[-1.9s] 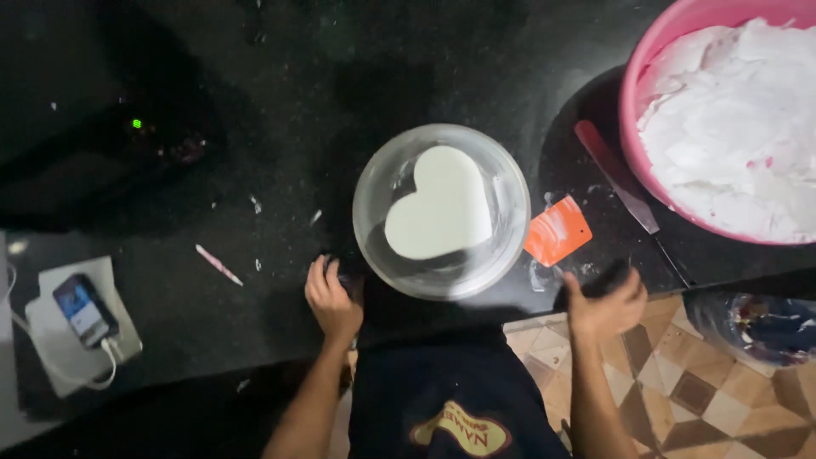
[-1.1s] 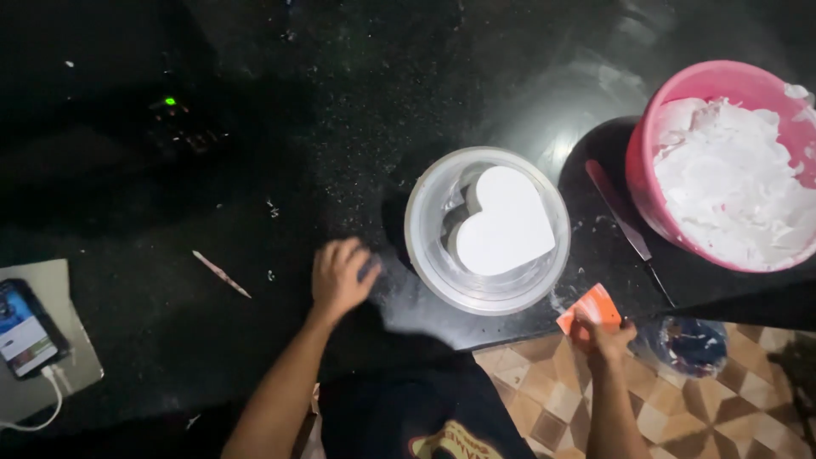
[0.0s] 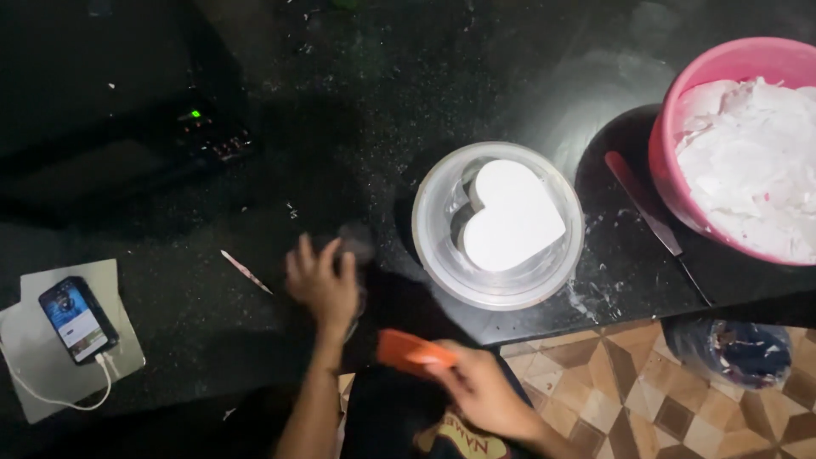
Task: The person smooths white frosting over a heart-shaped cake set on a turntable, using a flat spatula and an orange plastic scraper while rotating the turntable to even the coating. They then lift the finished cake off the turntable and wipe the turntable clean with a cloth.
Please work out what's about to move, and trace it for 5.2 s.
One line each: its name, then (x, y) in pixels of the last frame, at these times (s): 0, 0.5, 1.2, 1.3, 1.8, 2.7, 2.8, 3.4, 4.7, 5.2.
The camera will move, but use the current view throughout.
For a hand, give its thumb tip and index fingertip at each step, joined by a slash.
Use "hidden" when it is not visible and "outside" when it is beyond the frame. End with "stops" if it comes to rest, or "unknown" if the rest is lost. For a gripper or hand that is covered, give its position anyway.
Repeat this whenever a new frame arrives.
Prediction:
heart-shaped white frosted cake: (513, 217) (522, 225) (553, 247) (559, 248) (555, 253) stops
round metal turntable: (497, 227) (510, 237) (547, 251) stops
orange plastic scraper: (413, 353) (637, 357) (596, 297) (590, 295) (579, 295) stops
dark grey cloth: (347, 261) (353, 286) stops
left hand: (347, 254)/(331, 238) (472, 337)/(478, 325) (439, 308)/(443, 300) (439, 309)/(443, 300) (432, 313)/(434, 305) (435, 309)/(438, 301) (434, 308)/(438, 301) (435, 306)/(438, 302) (430, 301)/(433, 297) (429, 298)/(433, 294)
right hand: (435, 367)/(429, 359) (631, 379)/(637, 373) (599, 315)/(605, 305) (595, 313)/(600, 303) (585, 309)/(588, 299) (585, 309)/(587, 300) (586, 309)/(587, 299) stops

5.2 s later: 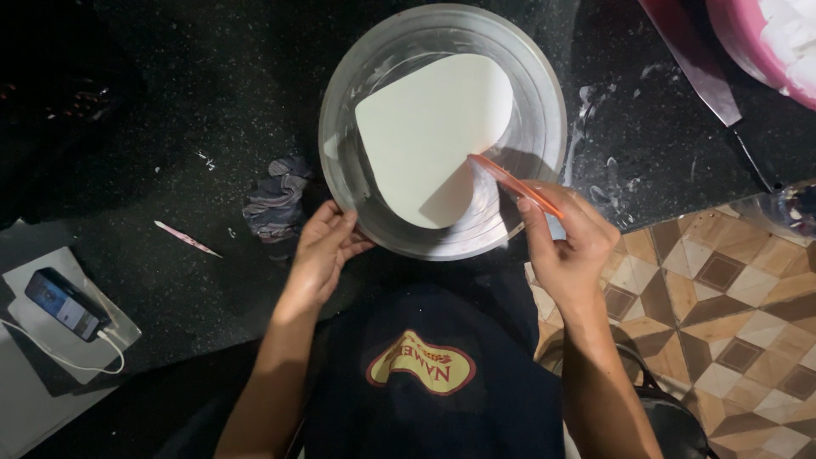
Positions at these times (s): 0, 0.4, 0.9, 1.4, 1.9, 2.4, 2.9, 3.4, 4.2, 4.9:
heart-shaped white frosted cake: (432, 135) (434, 135) (434, 131) (421, 116) (436, 109) (444, 58) (444, 58) (444, 58) (444, 58) (451, 83)
round metal turntable: (442, 131) (443, 132) (438, 130) (426, 119) (438, 124) (445, 84) (445, 84) (445, 84) (445, 84) (453, 104)
orange plastic scraper: (516, 185) (521, 185) (523, 188) (542, 190) outside (704, 223) outside stops
flat metal spatula with black handle: (711, 85) (711, 85) (711, 85) (711, 85) (711, 85) (711, 85) (682, 24) (595, 223) (508, 313) (541, 219)
dark grey cloth: (278, 207) (278, 207) (278, 207) (278, 207) (278, 207) (290, 205) (314, 234) (272, 206) (278, 124) (276, 168)
left hand: (349, 211)/(358, 205) (343, 204)/(350, 196) (325, 183)/(333, 172) (293, 153)/(301, 137) (365, 202)/(387, 201) (320, 193)/(296, 157) (355, 244)/(322, 209) (274, 208)/(288, 191) (277, 121)/(259, 110) (383, 165)/(390, 159)
right hand: (526, 196)/(530, 183) (530, 196)/(535, 184) (537, 200)/(542, 188) (571, 203)/(576, 193) outside (747, 219)/(740, 194) (699, 81)/(726, 66) (590, 254)/(588, 251) (555, 303)/(542, 262) (570, 213)/(595, 173)

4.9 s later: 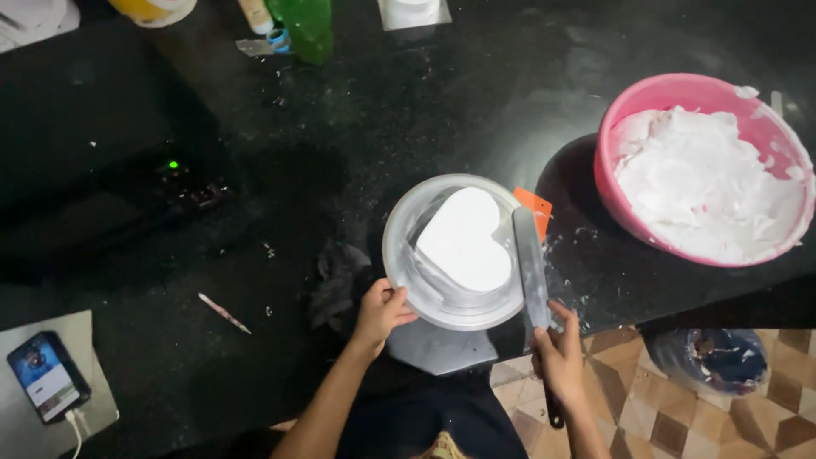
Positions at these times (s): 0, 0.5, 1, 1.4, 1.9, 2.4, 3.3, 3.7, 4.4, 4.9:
heart-shaped white frosted cake: (464, 240) (462, 245) (463, 246) (455, 242) (443, 239) (444, 239) (452, 246) (454, 246) (450, 241) (448, 240)
orange plastic scraper: (537, 212) (537, 212) (537, 212) (537, 212) (514, 203) (543, 317) (518, 284) (521, 278) (520, 244) (511, 244)
flat metal spatula with black handle: (537, 303) (532, 294) (538, 294) (557, 275) (599, 231) stops
left hand: (403, 289)/(405, 286) (405, 302)/(404, 297) (397, 299)/(397, 290) (403, 308)/(406, 303) (390, 306)/(392, 300) (397, 310)/(398, 301) (380, 308)/(381, 303) stops
right hand: (537, 331)/(549, 305) (539, 321)/(549, 297) (547, 318)/(555, 296) (556, 301)/(567, 276) (501, 221)/(525, 185) (519, 333)/(571, 306) (522, 313)/(525, 302) (520, 305)/(522, 294) (517, 273)/(519, 261) (505, 275)/(511, 260)

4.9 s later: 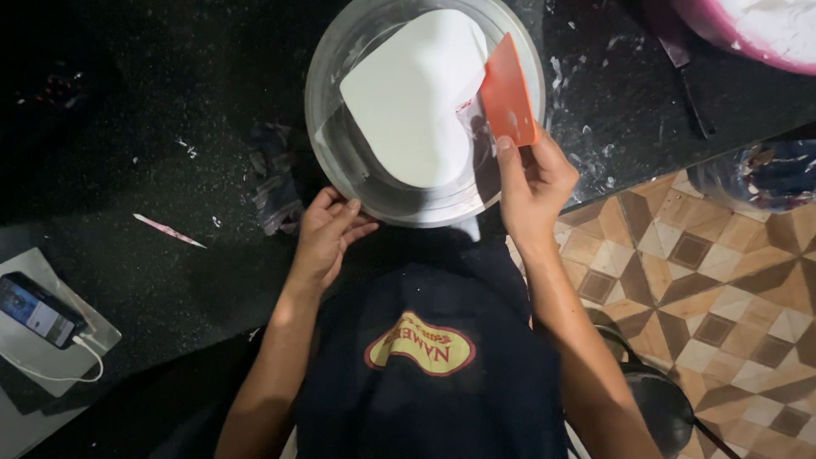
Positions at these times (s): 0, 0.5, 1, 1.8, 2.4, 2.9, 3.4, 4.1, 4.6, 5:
heart-shaped white frosted cake: (413, 97) (407, 94) (407, 92) (412, 92) (411, 91) (414, 92) (415, 90) (415, 91) (408, 73) (413, 82)
round metal turntable: (425, 107) (420, 105) (418, 103) (420, 103) (419, 102) (419, 104) (420, 103) (420, 103) (415, 86) (418, 91)
orange plastic scraper: (507, 92) (491, 105) (480, 113) (471, 128) (468, 134) (474, 129) (480, 128) (485, 130) (541, 154) (764, 37)
left hand: (353, 201)/(355, 191) (352, 198)/(354, 190) (352, 196)/(353, 188) (349, 192)/(350, 186) (346, 188)/(346, 183) (341, 184)/(342, 179) (334, 176)/(337, 170) (334, 175)/(338, 168) (347, 182)/(349, 176) (371, 195)/(371, 179)
right hand: (505, 139)/(513, 114) (488, 151)/(499, 125) (481, 156)/(493, 128) (473, 170)/(488, 139) (474, 173)/(483, 143) (483, 165)/(490, 141) (497, 155)/(496, 134) (504, 152)/(502, 138) (563, 177)/(568, 164) (733, 104)/(758, 56)

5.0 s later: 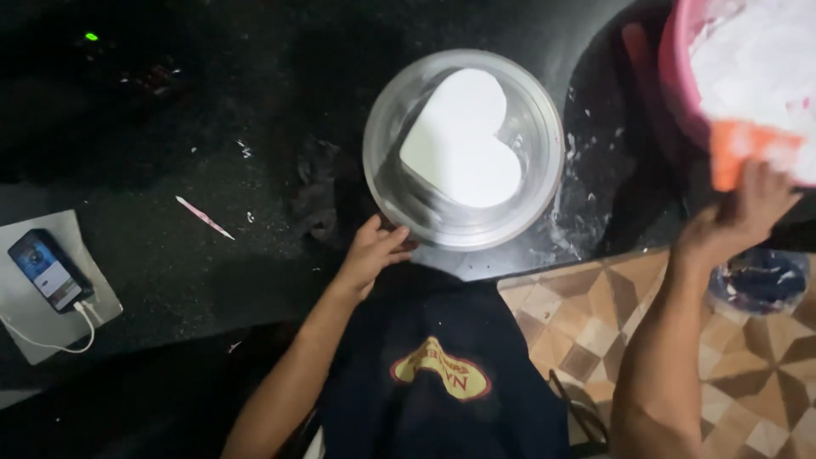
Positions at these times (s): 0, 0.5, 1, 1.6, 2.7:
heart-shaped white frosted cake: (462, 142) (457, 143) (480, 116) (480, 116) (458, 131)
round metal turntable: (464, 149) (452, 155) (468, 128) (468, 128) (441, 144)
orange plastic scraper: (752, 152) (579, 149) stops
flat metal spatula with black handle: (660, 117) (649, 128) (644, 224) (307, 223) (642, 130)
dark grey cloth: (319, 191) (319, 191) (371, 233) (340, 230) (312, 205)
left hand: (404, 231)/(405, 217) (382, 225)/(377, 207) (380, 265)/(362, 221) (315, 212)/(317, 209) (367, 176)/(371, 162)
right hand: (725, 199)/(745, 165) (648, 181)/(656, 180) (622, 272)/(620, 266) (375, 270)/(373, 254) (641, 189)/(653, 154)

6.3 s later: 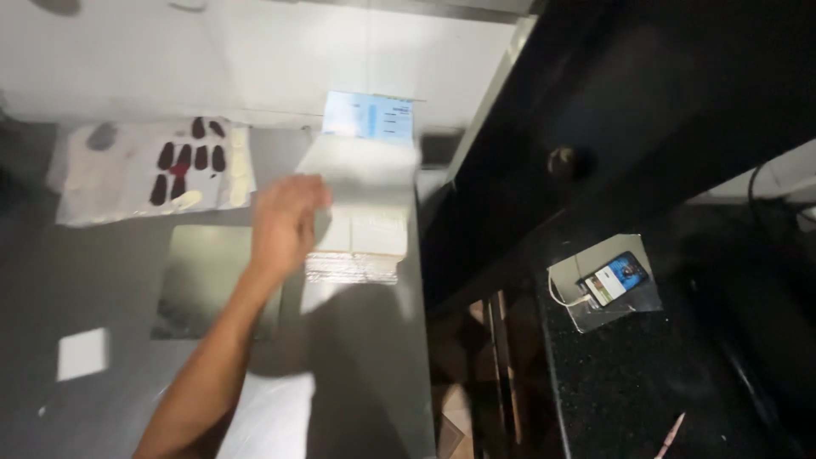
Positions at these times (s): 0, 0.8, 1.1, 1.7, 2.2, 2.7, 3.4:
square silver cake board: (360, 179) (571, 438) outside outside outside outside outside
left hand: (307, 209)/(320, 195) outside outside outside outside outside outside

